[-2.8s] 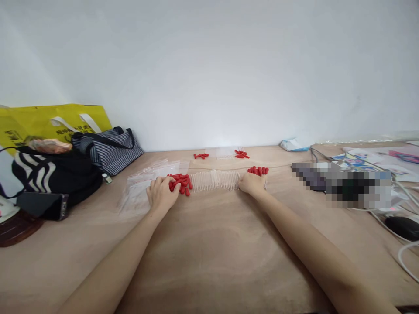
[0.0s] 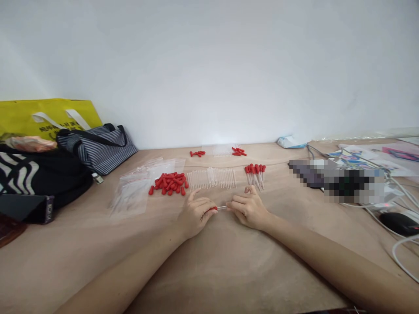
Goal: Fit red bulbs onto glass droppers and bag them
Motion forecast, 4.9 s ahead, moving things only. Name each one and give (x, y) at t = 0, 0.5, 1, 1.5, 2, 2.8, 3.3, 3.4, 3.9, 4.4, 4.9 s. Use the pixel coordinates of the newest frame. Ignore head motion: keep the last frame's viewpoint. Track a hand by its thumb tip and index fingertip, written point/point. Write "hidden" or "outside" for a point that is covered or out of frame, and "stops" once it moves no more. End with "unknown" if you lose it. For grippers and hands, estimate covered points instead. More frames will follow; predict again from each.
red rubber bulb: (213, 208) (213, 210) (209, 205) (243, 166) (241, 169) stops
clear glass dropper tube: (223, 208) (222, 210) (220, 206) (248, 175) (244, 175) (245, 177) stops
clear glass dropper tube: hidden hidden hidden hidden hidden (232, 173) (227, 205) (228, 204) (225, 199) (222, 198) (221, 200)
left hand: (216, 209)/(217, 212) (217, 212)/(218, 215) (214, 207)/(215, 208) (208, 206)/(212, 201) (209, 206)/(213, 199) (185, 189)/(184, 189) (210, 205)/(214, 199) (211, 206)/(214, 201) (211, 201)/(214, 201) stops
right hand: (230, 207)/(230, 210) (225, 210)/(226, 214) (227, 209)/(220, 206) (249, 177)/(246, 173) (244, 177)/(244, 176) (236, 179)/(239, 180) (234, 206)/(237, 204) (232, 207)/(235, 202) (229, 199)/(232, 201) (227, 199)/(227, 201) (227, 204)/(225, 206)

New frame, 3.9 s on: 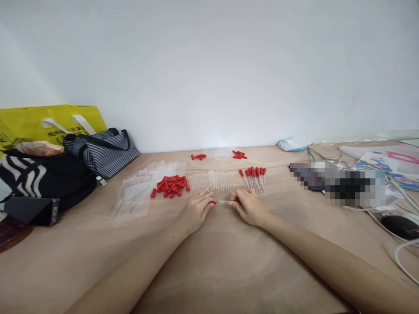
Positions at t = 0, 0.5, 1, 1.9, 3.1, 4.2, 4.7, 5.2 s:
red rubber bulb: (213, 202) (216, 204) (214, 204) (214, 202) (216, 211) (212, 206) (243, 168) (245, 171)
clear glass dropper tube: (226, 201) (223, 201) (222, 202) (223, 202) (224, 210) (224, 206) (249, 176) (248, 179)
left hand: (212, 204)/(215, 204) (214, 206)/(217, 205) (215, 205)/(217, 206) (214, 203)/(218, 204) (217, 211)/(219, 215) (214, 210)/(215, 206) (214, 213)/(216, 200) (215, 213)/(216, 200)
right hand: (231, 202)/(233, 204) (228, 202)/(229, 204) (228, 207)/(227, 208) (230, 204)/(229, 207) (230, 208)/(228, 211) (230, 206)/(229, 207) (252, 180)/(250, 181) (249, 179)/(250, 180)

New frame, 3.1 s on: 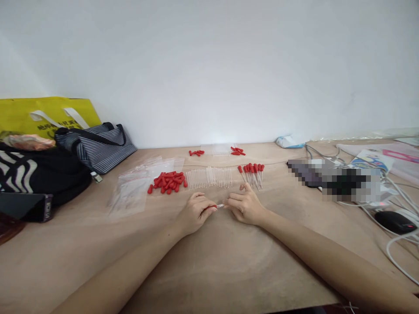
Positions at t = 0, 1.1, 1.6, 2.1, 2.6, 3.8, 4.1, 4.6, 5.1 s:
red rubber bulb: (213, 207) (209, 202) (241, 164) (243, 168) stops
clear glass dropper tube: (221, 206) (221, 202) (246, 173) (246, 176) hidden (247, 178) stops
clear glass dropper tube: hidden hidden hidden hidden (232, 178) (225, 196) (223, 198) (225, 196) (219, 198)
left hand: (215, 208)/(216, 211) (211, 206)/(212, 203) (211, 209)/(213, 196) (212, 209)/(213, 197) (207, 204)/(210, 198) (203, 203)/(204, 203) (207, 205)/(210, 195) (208, 200)/(211, 198) (210, 202)/(215, 200)
right hand: (227, 205)/(225, 208) (228, 203)/(226, 203) (249, 176)/(248, 178) (247, 175)/(247, 176) (234, 178)/(237, 179) (233, 197)/(237, 197) (228, 200)/(232, 197) (227, 195)/(228, 198) (224, 198)/(226, 200)

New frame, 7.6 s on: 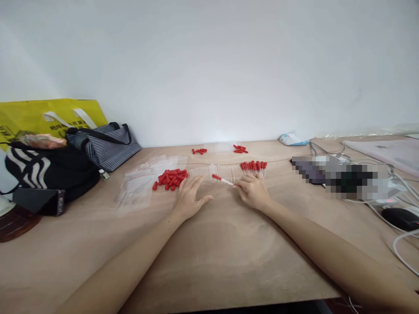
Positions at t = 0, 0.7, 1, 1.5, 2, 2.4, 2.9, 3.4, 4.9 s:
red rubber bulb: (217, 177) (252, 164) hidden hidden hidden hidden hidden hidden hidden
clear glass dropper tube: (228, 182) (254, 173) hidden hidden hidden hidden hidden hidden hidden
clear glass dropper tube: hidden hidden hidden (232, 174) (226, 178) (226, 190) (224, 193) (221, 195) (221, 203)
left hand: (210, 196)/(208, 179) (205, 195)/(205, 191) (204, 194)/(203, 188) (184, 187)/(178, 185) (190, 187)/(187, 190) (212, 201)/(213, 194) (211, 195)/(215, 197) (213, 197)/(218, 197) (216, 206)/(219, 207)
right hand: (236, 185)/(236, 187) (253, 173)/(255, 175) (239, 175)/(240, 177) (234, 173)/(237, 176) (234, 182)/(232, 183) (237, 193)/(229, 192) (231, 196)/(228, 197) (229, 198)/(225, 198) (225, 202)/(223, 206)

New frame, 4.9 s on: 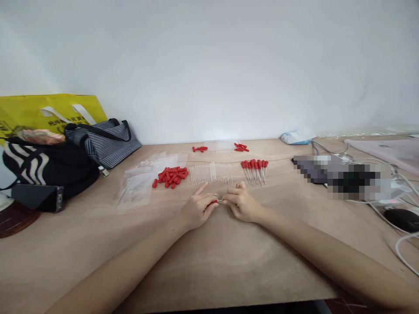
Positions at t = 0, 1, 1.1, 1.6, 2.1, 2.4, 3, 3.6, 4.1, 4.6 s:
red rubber bulb: (214, 201) (239, 164) stops
clear glass dropper tube: (221, 201) (241, 170) (241, 170) hidden hidden hidden (242, 174) stops
red rubber bulb: hidden hidden hidden hidden hidden (211, 194) (209, 196) (212, 193) (213, 195) (215, 202)
clear glass dropper tube: hidden hidden hidden hidden (229, 171) (231, 166) (226, 193) (224, 193) (221, 196) (222, 201)
left hand: (216, 204)/(220, 205) (209, 199)/(212, 195) (209, 199)/(212, 195) (191, 181)/(192, 177) (186, 176)/(187, 174) (206, 196)/(212, 196) (218, 201)/(215, 192) (212, 195)/(215, 195) (214, 197)/(218, 194) (215, 202)/(218, 204)
right hand: (225, 200)/(223, 205) (242, 173)/(240, 170) (242, 173)/(240, 171) (230, 173)/(232, 172) (231, 174)/(232, 172) (232, 171)/(232, 171) (234, 197)/(232, 197) (233, 195)/(229, 194) (230, 198)/(227, 198) (234, 199)/(228, 202)

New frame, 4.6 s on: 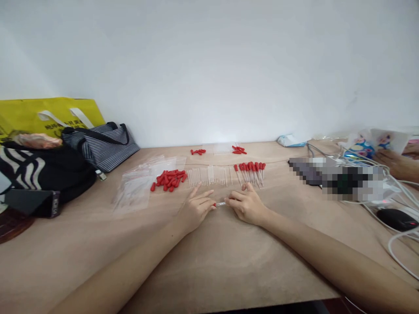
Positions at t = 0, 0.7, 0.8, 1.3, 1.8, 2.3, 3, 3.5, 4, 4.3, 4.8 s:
red rubber bulb: (213, 205) (214, 207) (214, 207) (210, 202) (239, 166) stops
clear glass dropper tube: (221, 204) (221, 207) (221, 207) (220, 202) (242, 174) hidden hidden (243, 176) stops
red rubber bulb: hidden hidden hidden hidden hidden hidden hidden hidden (206, 196) (206, 204) (216, 204)
clear glass dropper tube: hidden hidden hidden hidden hidden hidden (227, 177) (222, 201) stops
left hand: (214, 205)/(217, 207) (216, 209)/(218, 211) (217, 208)/(218, 210) (211, 205)/(215, 196) (209, 202)/(211, 195) (209, 202)/(212, 196) (192, 187)/(191, 184) (186, 178)/(183, 178) (201, 194)/(202, 196) (212, 209)/(213, 198) (212, 211)/(216, 214)
right hand: (232, 202)/(226, 204) (225, 206)/(224, 210) (224, 206)/(223, 209) (228, 202)/(226, 202) (243, 174)/(243, 172) (239, 174)/(239, 173) (231, 176)/(233, 177) (230, 204)/(235, 203) (233, 202)/(237, 202) (231, 204)/(234, 198) (229, 202)/(234, 201)

